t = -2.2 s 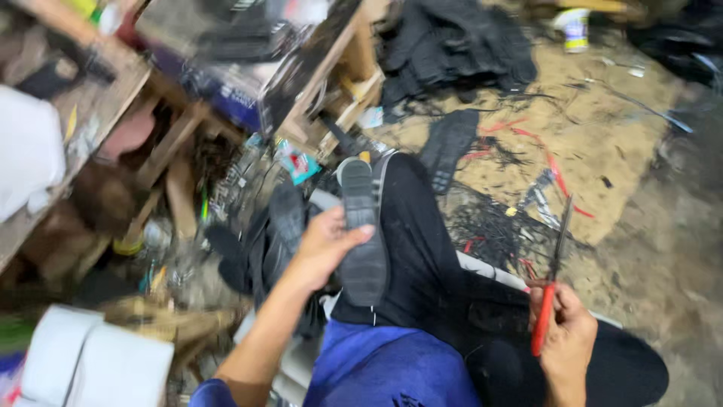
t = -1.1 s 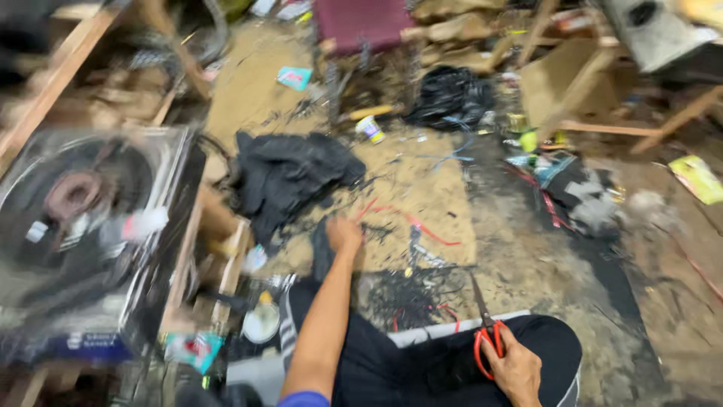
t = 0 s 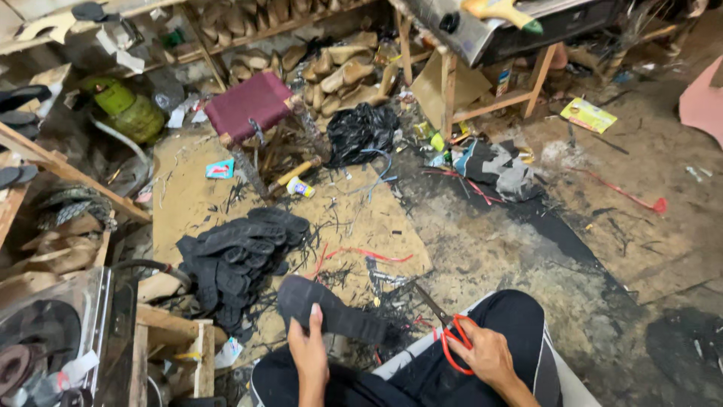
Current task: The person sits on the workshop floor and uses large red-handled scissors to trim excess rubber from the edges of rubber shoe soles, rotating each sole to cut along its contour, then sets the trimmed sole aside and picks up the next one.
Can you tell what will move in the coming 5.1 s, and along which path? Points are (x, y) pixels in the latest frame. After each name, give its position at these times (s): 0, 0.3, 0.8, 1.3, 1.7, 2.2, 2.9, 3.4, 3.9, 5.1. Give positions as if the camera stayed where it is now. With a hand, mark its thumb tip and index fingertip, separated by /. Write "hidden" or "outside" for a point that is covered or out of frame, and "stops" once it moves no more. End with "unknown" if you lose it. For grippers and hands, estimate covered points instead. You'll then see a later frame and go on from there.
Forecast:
red-handled scissors: (444, 320) (431, 339) (392, 354) (380, 356) (378, 359) (372, 358) (375, 350) (378, 354) (378, 356) (406, 315)
black rubber shoe sole: (333, 313) (328, 339) (343, 355) (334, 363) (329, 367) (326, 371) (319, 383) outside outside (342, 395)
left hand: (316, 301)/(316, 295) (320, 341)/(319, 331) (329, 350)/(317, 326) (319, 355)/(310, 335) (314, 360)/(307, 338) (313, 360)/(308, 339) (310, 370)/(310, 337) (309, 395)/(320, 352) (302, 399)/(315, 350) (345, 379)/(347, 356)
right hand: (443, 336)/(451, 312) (437, 356)/(438, 349) (400, 383)/(409, 343) (387, 390)/(396, 348) (387, 390)/(395, 352) (380, 389)/(389, 353) (385, 381)/(394, 349) (396, 386)/(395, 343) (397, 387)/(394, 343) (385, 339)/(395, 324)

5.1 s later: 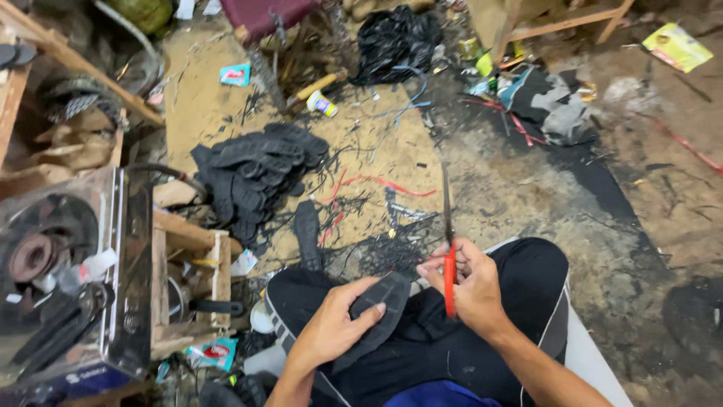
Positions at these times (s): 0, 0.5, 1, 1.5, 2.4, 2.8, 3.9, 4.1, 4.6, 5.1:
red-handled scissors: (450, 246) (439, 286) (403, 294) (399, 292) (408, 292) (389, 292) (391, 294) (392, 294) (403, 295) (438, 265)
black rubber shoe sole: (371, 317) (328, 267) (304, 283) (297, 280) (301, 278) (306, 282) (318, 281) (316, 282) (315, 284) (321, 281)
left hand: (379, 304)/(381, 282) (345, 275)/(312, 240) (336, 290)/(279, 261) (333, 289)/(283, 255) (320, 288)/(287, 252) (336, 292)/(312, 267) (346, 307)/(331, 274) (342, 304)/(327, 271) (342, 305)/(330, 273) (341, 292)/(322, 270)
right hand: (423, 268)/(436, 255) (427, 312)/(445, 307) (401, 335)/(421, 288) (400, 334)/(420, 291) (410, 326)/(420, 289) (392, 334)/(409, 285) (395, 333)/(409, 292) (392, 335)/(410, 292) (394, 322)/(411, 306) (415, 286)/(425, 282)

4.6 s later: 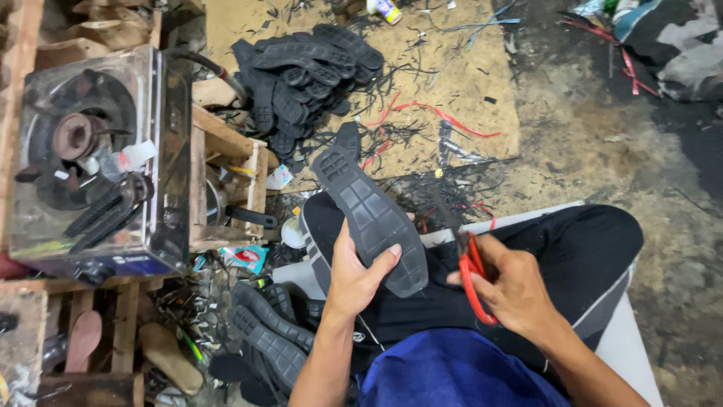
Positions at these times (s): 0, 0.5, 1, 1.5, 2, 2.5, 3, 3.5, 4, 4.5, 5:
red-handled scissors: (463, 249) (515, 224) (469, 260) (493, 243) (513, 261) (489, 258) (474, 244) (479, 243) (483, 243) (490, 253) (493, 262)
black rubber shoe sole: (371, 220) (375, 218) (357, 206) (378, 216) (443, 238) (434, 223) (433, 230) (426, 244) (414, 259) (400, 263) (390, 268)
left hand: (398, 250)/(388, 212) (397, 234)/(376, 205) (378, 210)/(349, 188) (425, 246)/(386, 204) (416, 195)/(415, 186) (415, 197)/(407, 176) (427, 215)/(419, 188) (425, 224)/(422, 198) (425, 240)/(431, 212) (416, 249)/(430, 221) (408, 258)/(428, 235)
right hand: (447, 275)/(469, 262) (482, 242)/(493, 240) (457, 289)/(480, 258) (467, 279)/(473, 258) (483, 301)/(496, 281) (475, 291)/(502, 253) (457, 280)/(496, 254) (470, 278)/(503, 247) (482, 282)/(512, 249) (495, 290)/(519, 246) (511, 298)/(525, 258)

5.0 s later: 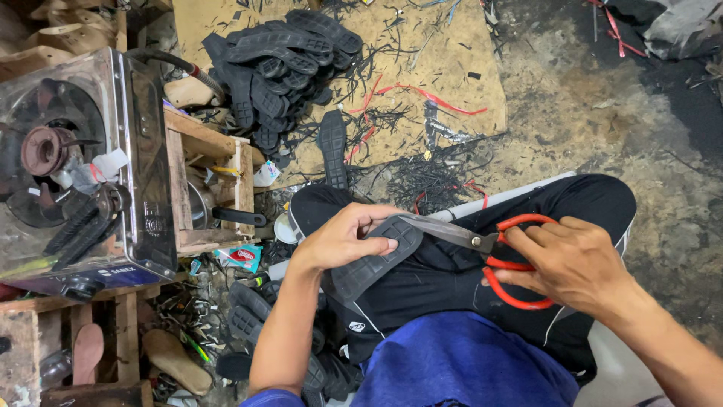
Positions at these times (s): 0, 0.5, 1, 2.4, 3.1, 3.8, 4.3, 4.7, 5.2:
red-handled scissors: (480, 243) (476, 243) (475, 253) (451, 225) (452, 231) (448, 233) (443, 230) (439, 228) (483, 217)
black rubber shoe sole: (376, 258) (377, 261) (369, 273) (336, 173) (321, 183) (356, 204) (363, 209) stops
left hand: (393, 246)/(412, 221) (394, 254)/(415, 236) (389, 279)/(410, 271) (393, 221)/(355, 172) (344, 209)/(310, 181) (353, 211)/(337, 186) (370, 223)/(347, 200) (376, 227)/(352, 205) (359, 220)/(352, 195)
right hand: (499, 277)/(512, 236) (499, 277)/(504, 235) (505, 280)/(501, 235) (455, 264)/(476, 223) (456, 267)/(477, 226) (461, 269)/(475, 233) (446, 266)/(474, 239) (446, 264)/(465, 230) (475, 246)/(477, 240)

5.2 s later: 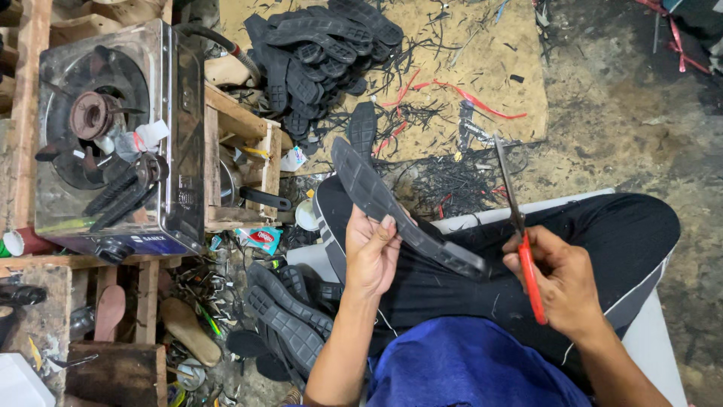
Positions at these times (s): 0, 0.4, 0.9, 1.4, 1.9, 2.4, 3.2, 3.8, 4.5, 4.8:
red-handled scissors: (520, 230) (515, 237) (507, 239) (466, 244) (493, 254) (509, 225) (514, 210) (590, 191) (618, 197) (629, 199)
black rubber shoe sole: (400, 215) (397, 227) (406, 216) (398, 210) (392, 215) (394, 206) (319, 243) (302, 321) stops
black rubber shoe sole: (363, 130) (363, 130) (363, 130) (363, 130) (363, 130) (363, 130) (363, 130) (363, 130) (406, 99) (426, 100)
left hand: (392, 220)/(386, 193) (389, 228)/(387, 196) (391, 219)/(387, 196) (401, 223)/(384, 199) (391, 217)/(376, 191) (402, 220)/(381, 184) (325, 246)/(313, 232) (344, 232)/(322, 216) (417, 124)/(366, 101) (433, 125)/(405, 123)
right hand: (508, 259)/(511, 252) (503, 269)/(504, 259) (493, 269)/(502, 257) (459, 281)/(486, 248) (483, 257)/(485, 247) (479, 258)/(482, 242) (493, 236)/(492, 231) (563, 209)/(566, 208) (589, 195)/(603, 191) (604, 201)/(616, 200)

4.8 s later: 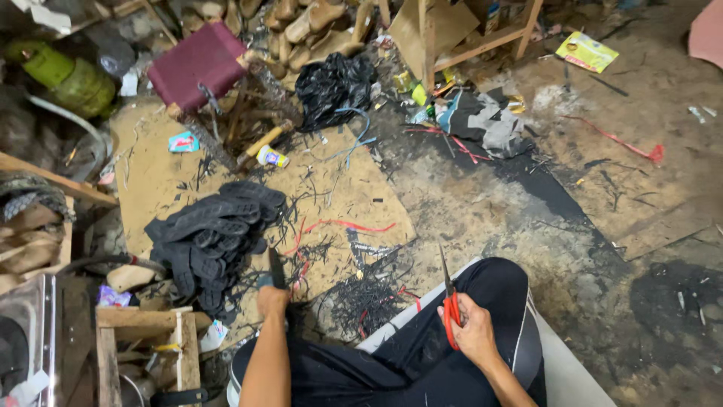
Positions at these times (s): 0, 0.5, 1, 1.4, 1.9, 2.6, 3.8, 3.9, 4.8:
red-handled scissors: (448, 295) (439, 308) (413, 360) (397, 378) (392, 379) (390, 380) (364, 378) (364, 380) (361, 387)
black rubber shoe sole: (277, 277) (328, 335) (295, 344) (273, 345) (278, 353) (283, 357) (294, 382) (286, 382) outside
left hand: (300, 285)/(279, 290) (320, 325)/(314, 315) (295, 352)/(282, 331) (289, 357)/(272, 332) (286, 358)/(272, 339) (292, 363)/(277, 342) (287, 375)/(278, 358) (283, 377)/(270, 359) (291, 392)/(277, 365)
right hand: (434, 303)/(443, 298) (430, 322)/(437, 314) (399, 381)/(418, 380) outside/(410, 366) outside/(408, 370) outside/(409, 375) outside/(383, 373) outside/(383, 376) outside/(378, 380)

